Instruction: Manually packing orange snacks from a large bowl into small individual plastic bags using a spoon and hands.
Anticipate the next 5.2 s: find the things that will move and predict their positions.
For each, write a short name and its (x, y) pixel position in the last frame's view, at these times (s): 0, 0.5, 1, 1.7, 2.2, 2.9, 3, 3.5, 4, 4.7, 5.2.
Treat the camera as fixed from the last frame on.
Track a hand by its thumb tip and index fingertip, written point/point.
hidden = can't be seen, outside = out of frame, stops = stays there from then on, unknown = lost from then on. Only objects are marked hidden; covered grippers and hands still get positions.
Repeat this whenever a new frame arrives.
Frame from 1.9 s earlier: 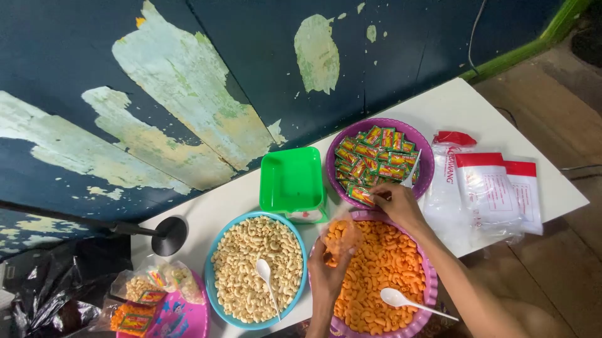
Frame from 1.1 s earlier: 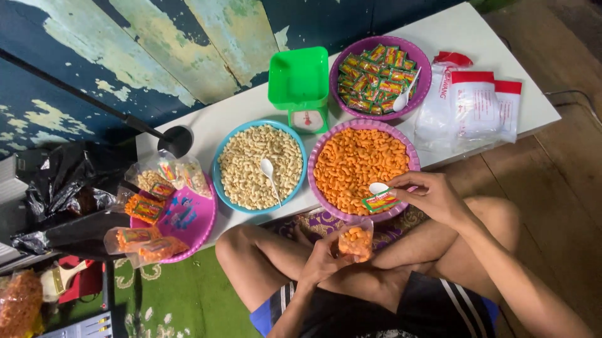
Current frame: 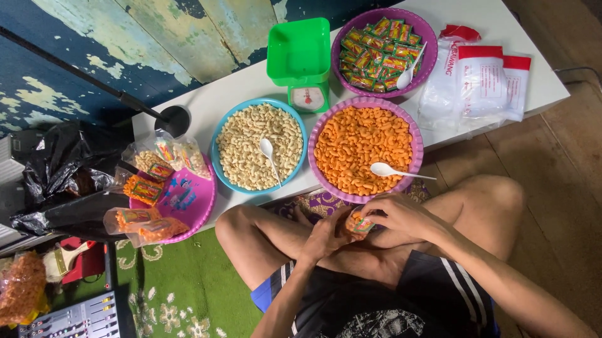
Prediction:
small clear bag of orange snacks: (357, 225) (353, 230) (351, 226) (350, 227) (352, 226) (355, 232) (355, 231) (351, 232) (322, 209) stops
green and yellow seasoning sachet: (360, 223) (358, 228) (355, 224) (352, 230) (352, 232) hidden hidden hidden hidden hidden hidden
white plastic spoon: (398, 173) (398, 173) (398, 173) (398, 173) (398, 173) (398, 173) (398, 173) (398, 173) (394, 171) (385, 159) (386, 153)
left hand: (353, 241)/(352, 207) (347, 225)/(348, 220) (339, 224)/(340, 222) (339, 223)/(339, 222) (339, 227)/(339, 226) (341, 251)/(337, 209) (345, 253)/(344, 212) (353, 242)/(351, 222) (332, 214)/(317, 197) (336, 214)/(321, 197) (337, 215)/(319, 198)
right hand: (367, 220)/(366, 220) (362, 220)/(347, 213) (360, 221)/(358, 217) (359, 223)/(357, 227) (371, 225)/(375, 226) (377, 239)/(377, 243) (376, 239)/(374, 241) (382, 242)/(374, 223) (414, 184)/(416, 175) (405, 163)/(400, 160) (403, 157)/(399, 154)

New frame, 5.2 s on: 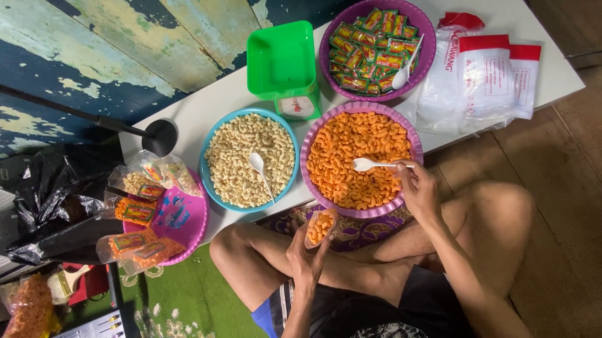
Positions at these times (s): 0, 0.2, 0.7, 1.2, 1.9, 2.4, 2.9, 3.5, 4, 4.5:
small clear bag of orange snacks: (320, 228) (320, 229) (319, 227) (319, 227) (331, 230) (333, 237) (323, 235) (318, 222) (306, 207) (262, 129)
white plastic spoon: (381, 165) (382, 169) (379, 165) (382, 169) (367, 215) (360, 244) (387, 196) (391, 193) stops
left hand: (331, 236)/(313, 218) (330, 238)/(312, 220) (328, 236)/(311, 218) (329, 238)/(311, 219) (338, 242)/(319, 218) (338, 250)/(323, 225) (336, 251)/(317, 222) (327, 236)/(315, 220) (322, 224)/(298, 195) (254, 157)/(254, 127)
right hand: (400, 169)/(396, 165) (404, 169)/(399, 164) (396, 172)/(393, 164) (405, 169)/(400, 164) (401, 217)/(391, 208) (385, 249)/(368, 243) (421, 202)/(414, 193) (386, 211)/(397, 191) (325, 229)/(324, 192) (289, 151)/(284, 118)

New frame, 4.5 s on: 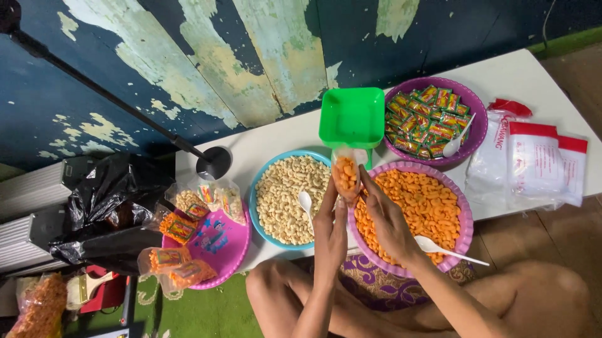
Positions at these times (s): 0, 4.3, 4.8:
small clear bag of orange snacks: (346, 175) (325, 102) (325, 102)
left hand: (344, 199)/(336, 172) (379, 299)/(380, 269) (375, 321)/(367, 275)
right hand: (370, 199)/(361, 168) outside/(372, 289) outside/(386, 306)

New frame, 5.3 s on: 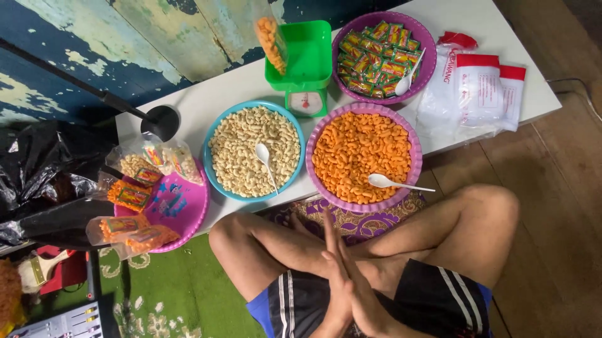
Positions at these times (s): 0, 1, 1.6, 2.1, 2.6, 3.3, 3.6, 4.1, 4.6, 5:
small clear bag of orange snacks: (270, 39) (270, 39) (269, 30) (305, 89) (357, 207) (366, 238) (367, 237) (367, 240) (368, 244) (362, 243)
left hand: (327, 253)/(326, 213) (256, 63)/(254, 56) (261, 39)/(257, 23) (313, 103)/(285, 79) (358, 224)/(345, 200) (368, 257)/(355, 225) (368, 255)/(363, 222) (359, 249)/(360, 224) (376, 255)/(353, 246) (353, 240)/(350, 237)
right hand: (369, 260)/(358, 223) (298, 63)/(299, 43) (273, 25)/(276, 21) (335, 95)/(314, 78) (370, 222)/(368, 190) (398, 225)/(388, 201) (388, 233)/(378, 224) (377, 228)/(377, 228) (372, 234)/(364, 230) (378, 237)/(368, 238)

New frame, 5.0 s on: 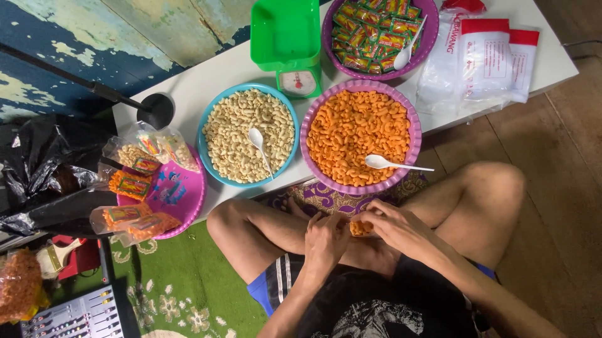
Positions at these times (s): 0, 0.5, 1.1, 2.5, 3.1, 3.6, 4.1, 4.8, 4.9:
small clear bag of orange snacks: (360, 228) (354, 228) (354, 227) (354, 229) (361, 231) (362, 239) (354, 244) stops
green and yellow seasoning sachet: hidden hidden hidden hidden hidden (366, 254) (352, 253) stops
left hand: (349, 226)/(347, 223) (336, 228)/(335, 226) (334, 230)/(335, 231) (364, 244)/(362, 216) (366, 243)/(363, 216) (361, 244)/(364, 223) (337, 227)/(352, 222) (338, 225)/(352, 219) (338, 225)/(344, 214)
right hand: (373, 223)/(363, 224) (381, 233)/(375, 233) (378, 225)/(378, 232) (372, 225)/(368, 229) (377, 228)/(369, 220) (369, 233)/(355, 223) (366, 233)/(356, 228) (354, 233)/(347, 230) (355, 229)/(349, 229)

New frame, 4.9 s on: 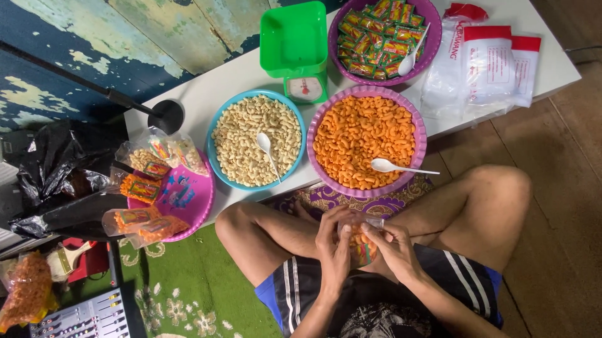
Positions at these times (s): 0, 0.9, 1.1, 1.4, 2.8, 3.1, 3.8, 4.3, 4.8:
left hand: (349, 224)/(353, 214) (342, 214)/(356, 220) (342, 213)/(356, 222) (343, 212)/(356, 221) (355, 246)/(343, 224) (353, 244)/(342, 222) (365, 248)/(349, 222) (377, 263)/(355, 214) (355, 253)/(357, 241)
right hand: (364, 229)/(358, 230) (367, 217)/(359, 216) (367, 216)/(360, 215) (367, 216)/(359, 214) (373, 244)/(369, 220) (397, 231)/(372, 223) (391, 225)/(376, 203) (368, 264)/(362, 234) (366, 257)/(358, 233)

